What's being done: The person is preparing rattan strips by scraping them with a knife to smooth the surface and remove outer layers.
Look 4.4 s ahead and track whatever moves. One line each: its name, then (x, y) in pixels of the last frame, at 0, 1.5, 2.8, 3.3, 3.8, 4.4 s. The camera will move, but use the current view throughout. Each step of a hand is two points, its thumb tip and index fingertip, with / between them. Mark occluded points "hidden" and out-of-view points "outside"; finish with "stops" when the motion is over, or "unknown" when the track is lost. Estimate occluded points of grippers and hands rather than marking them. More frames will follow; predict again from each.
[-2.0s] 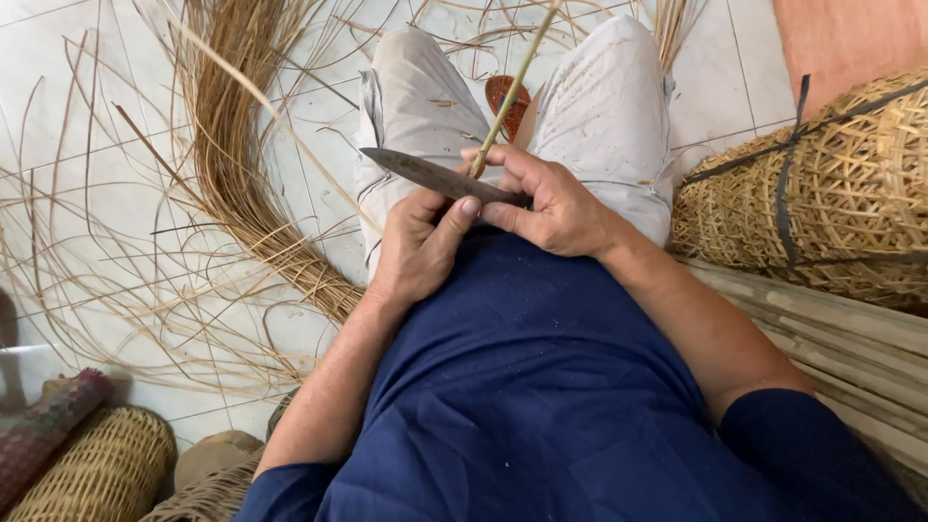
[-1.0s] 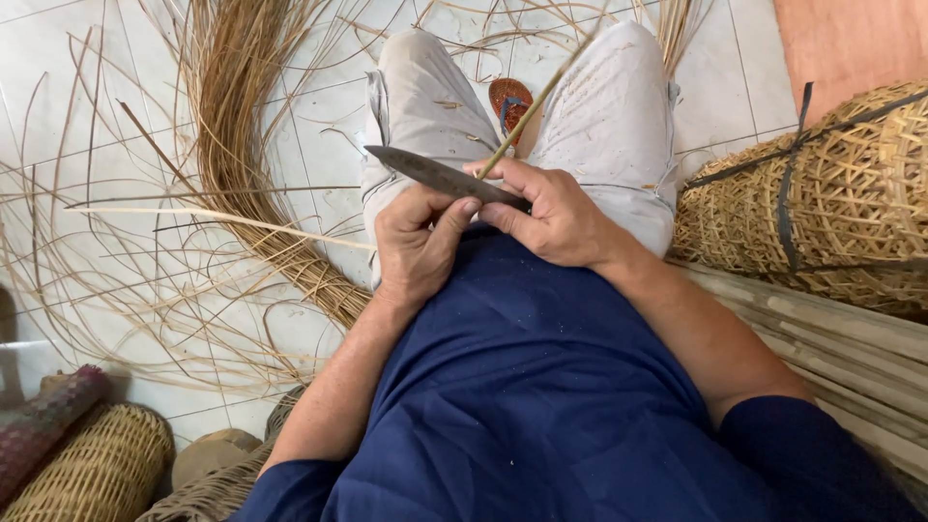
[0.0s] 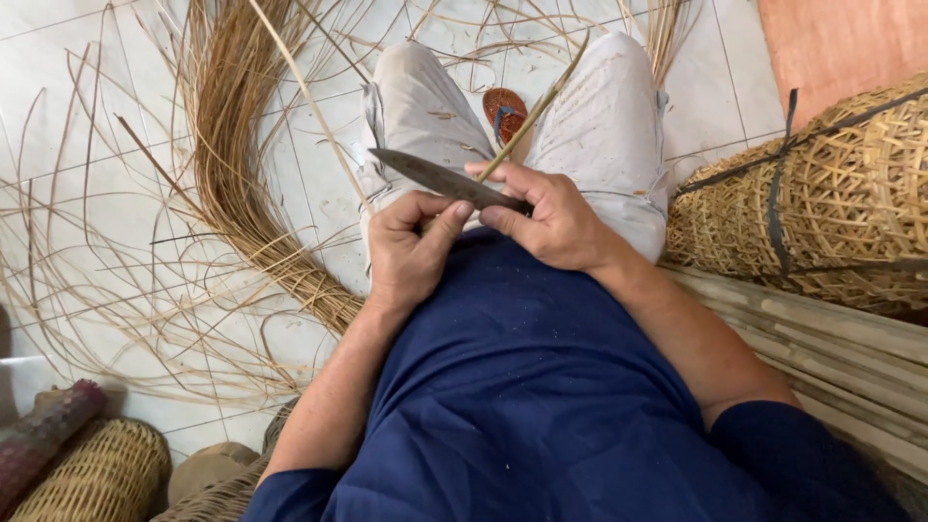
black-handled knife: (471, 191) (488, 215) (499, 214) (613, 85) (521, 205) (552, 167)
long greenish rattan strip: (497, 160) (490, 160) (517, 189) (501, 169) (499, 174) (508, 161)
left hand: (465, 203)/(461, 207) (464, 208)/(477, 200) (484, 222)/(479, 219) (459, 218)/(458, 209) (461, 210)/(472, 208) (476, 215)/(479, 204)
right hand: (482, 213)/(465, 164) (508, 236)/(486, 168) (512, 238)/(477, 192) (616, 89)/(581, 64) (514, 210)/(483, 162) (546, 175)/(524, 117)

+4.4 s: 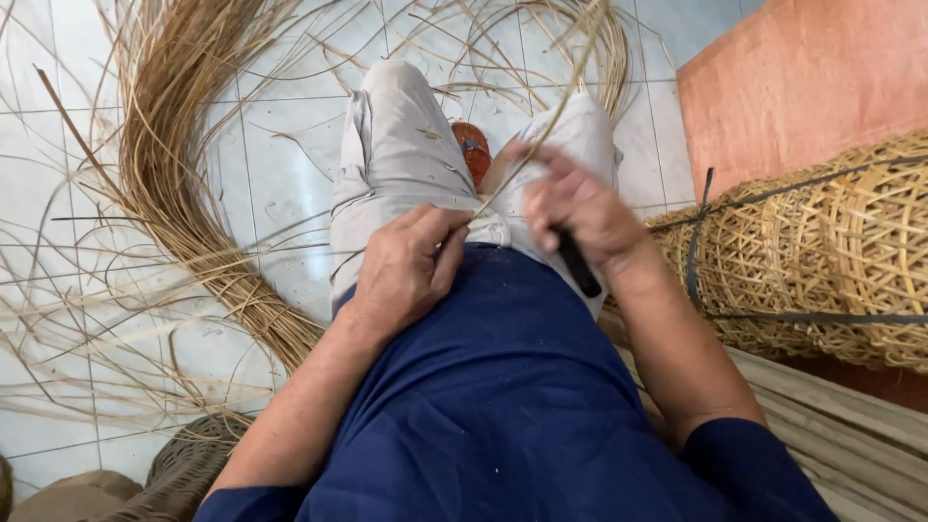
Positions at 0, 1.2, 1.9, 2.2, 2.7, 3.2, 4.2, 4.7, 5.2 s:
black-handled knife: (539, 196) (486, 212) (465, 229) (472, 220) (461, 221) (463, 227) (464, 210) (491, 205) (484, 200)
long greenish rattan strip: (503, 184) (498, 188) (485, 194) (489, 181) (482, 179) (480, 188) (484, 185) (493, 168) (470, 216)
left hand: (469, 229)/(473, 219) (460, 217)/(466, 229) (461, 226)/(476, 248) (480, 227)/(483, 221) (471, 213)/(468, 226) (472, 221)/(477, 224) (452, 215)/(447, 221) (453, 214)/(459, 192) (465, 236)/(466, 216)
right hand: (535, 202)/(518, 148) (495, 241)/(475, 177) (480, 251)/(460, 183) (482, 244)/(469, 172) (469, 244)/(468, 174) (473, 245)/(455, 191) (469, 231)/(462, 209) (476, 234)/(483, 182) (480, 218)/(486, 220)

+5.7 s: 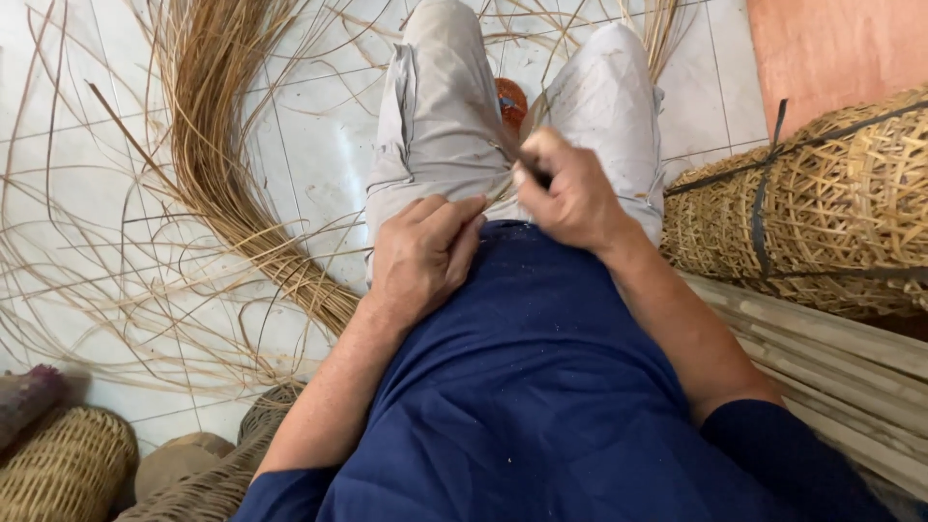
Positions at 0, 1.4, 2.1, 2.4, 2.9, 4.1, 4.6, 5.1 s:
black-handled knife: (522, 160) (548, 122) (518, 189) (509, 194) (540, 178) (543, 184) (512, 196) (590, 138)
long greenish rattan strip: (497, 193) (486, 153) (501, 148) (523, 161) (505, 157) (515, 159) (527, 159) (516, 149)
left hand: (481, 219)/(484, 204) (456, 192)/(458, 181) (470, 194)/(476, 194) (486, 204)/(491, 203) (482, 201)/(489, 178) (479, 197)/(489, 201) (472, 202)/(478, 192) (476, 202)/(485, 203)
right hand: (514, 167)/(522, 166) (535, 151)/(528, 138) (517, 194)/(483, 144) (525, 227)/(483, 165) (538, 185)/(502, 126) (537, 211)/(510, 150) (530, 229)/(491, 159) (581, 145)/(567, 60)

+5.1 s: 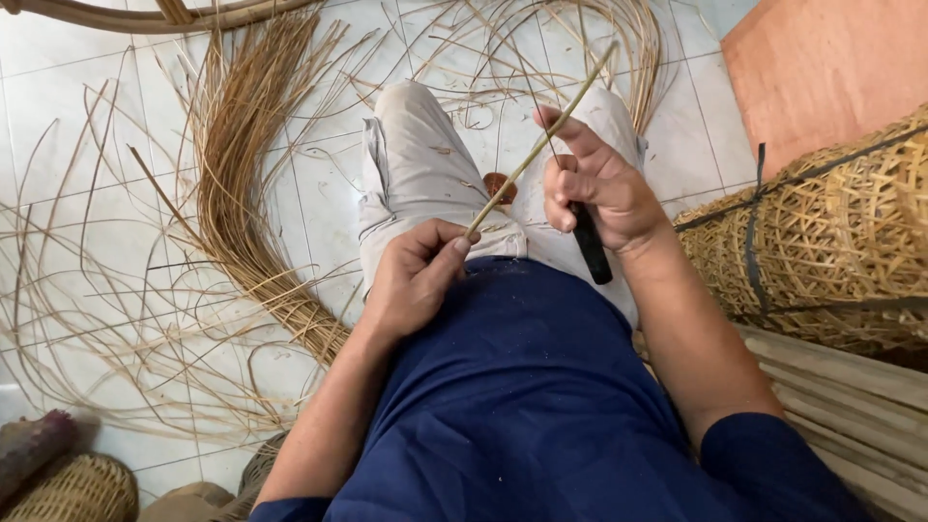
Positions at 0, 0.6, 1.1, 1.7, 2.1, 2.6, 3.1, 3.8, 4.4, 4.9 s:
black-handled knife: (566, 181) (536, 214) (548, 175) (561, 167) (537, 218) (559, 179) (487, 237) (561, 165) (541, 206) (556, 181)
left hand: (465, 241)/(475, 242) (466, 235)/(474, 239) (461, 242)/(459, 239) (455, 244)/(454, 241) (458, 241)/(467, 251) (458, 243)/(466, 258) (465, 244)/(461, 253) (462, 243)/(464, 238) (462, 239)/(464, 235) (463, 238)/(471, 244)
right hand: (557, 188)/(541, 116) (526, 218)/(503, 161) (542, 191)/(523, 127) (556, 179)/(536, 122) (527, 209)/(512, 171) (553, 193)/(530, 126) (502, 265)/(464, 214) (555, 181)/(536, 130) (540, 210)/(517, 199) (547, 188)/(524, 127)

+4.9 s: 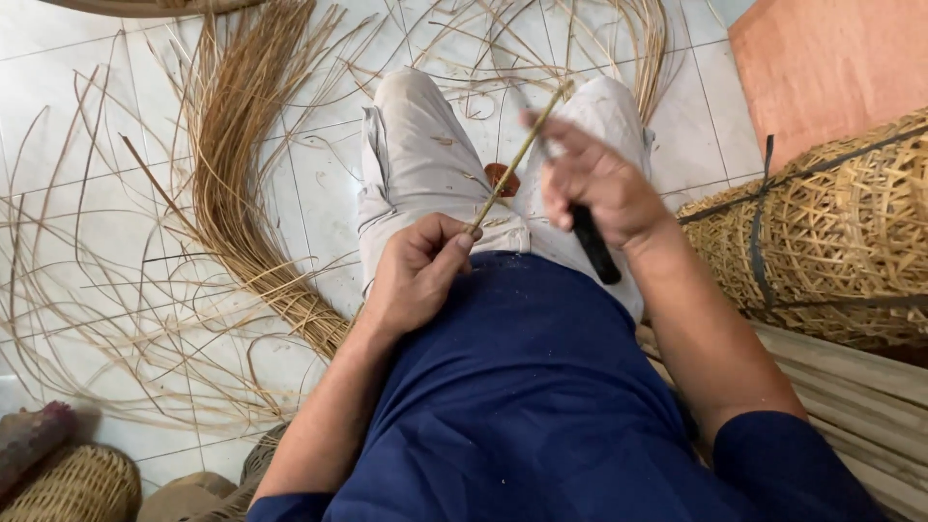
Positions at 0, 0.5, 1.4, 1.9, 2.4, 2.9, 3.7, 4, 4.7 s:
black-handled knife: (563, 177) (487, 239) (500, 239) (587, 149) (502, 231) (569, 180) (526, 213) (557, 201) (490, 212)
long greenish rattan strip: (497, 190) (509, 207) (502, 206) (506, 210) (510, 209) (511, 209) (506, 199) (498, 196) (494, 178)
left hand: (466, 235)/(474, 241) (475, 244)/(484, 257) (474, 240)/(481, 254) (472, 251)/(483, 261) (473, 249)/(485, 258) (482, 256)/(483, 249) (473, 236)/(485, 240) (469, 235)/(484, 223) (467, 226)/(486, 206)
right hand: (553, 185)/(530, 120) (516, 272)/(475, 212) (513, 261)/(462, 202) (596, 175)/(554, 113) (524, 257)/(476, 206) (569, 189)/(536, 131) (538, 230)/(498, 179) (555, 200)/(523, 145) (497, 239)/(478, 168)

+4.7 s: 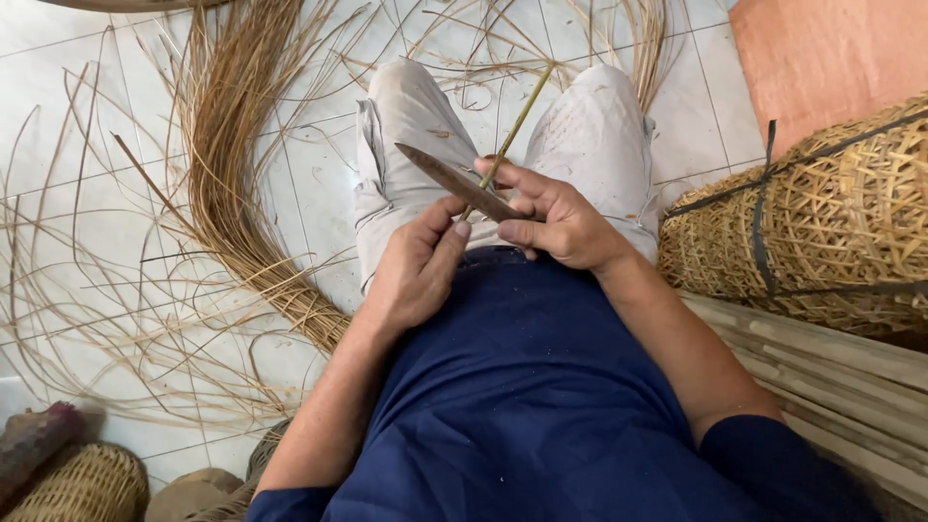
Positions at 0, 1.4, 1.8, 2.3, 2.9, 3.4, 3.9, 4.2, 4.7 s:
black-handled knife: (489, 204) (469, 218) (467, 218) (469, 210) (470, 217) (473, 221) (584, 161) (504, 206) (530, 222)
long greenish rattan strip: (492, 170) (480, 178) (487, 177) (483, 177) (485, 181) (494, 180) (485, 185) (488, 176) (508, 192)
left hand: (465, 219)/(485, 198) (472, 215)/(467, 225) (470, 217)/(477, 225) (464, 218)/(455, 225) (471, 214)/(476, 224) (466, 226)/(455, 238) (456, 224)/(461, 230) (457, 215)/(470, 222) (474, 229)/(485, 240)
right hand: (497, 232)/(475, 159) (480, 237)/(465, 187) (482, 241)/(460, 183) (473, 231)/(462, 192) (486, 241)/(492, 171) (489, 236)/(464, 194) (582, 156)/(567, 119) (513, 232)/(485, 175) (524, 228)/(485, 171)

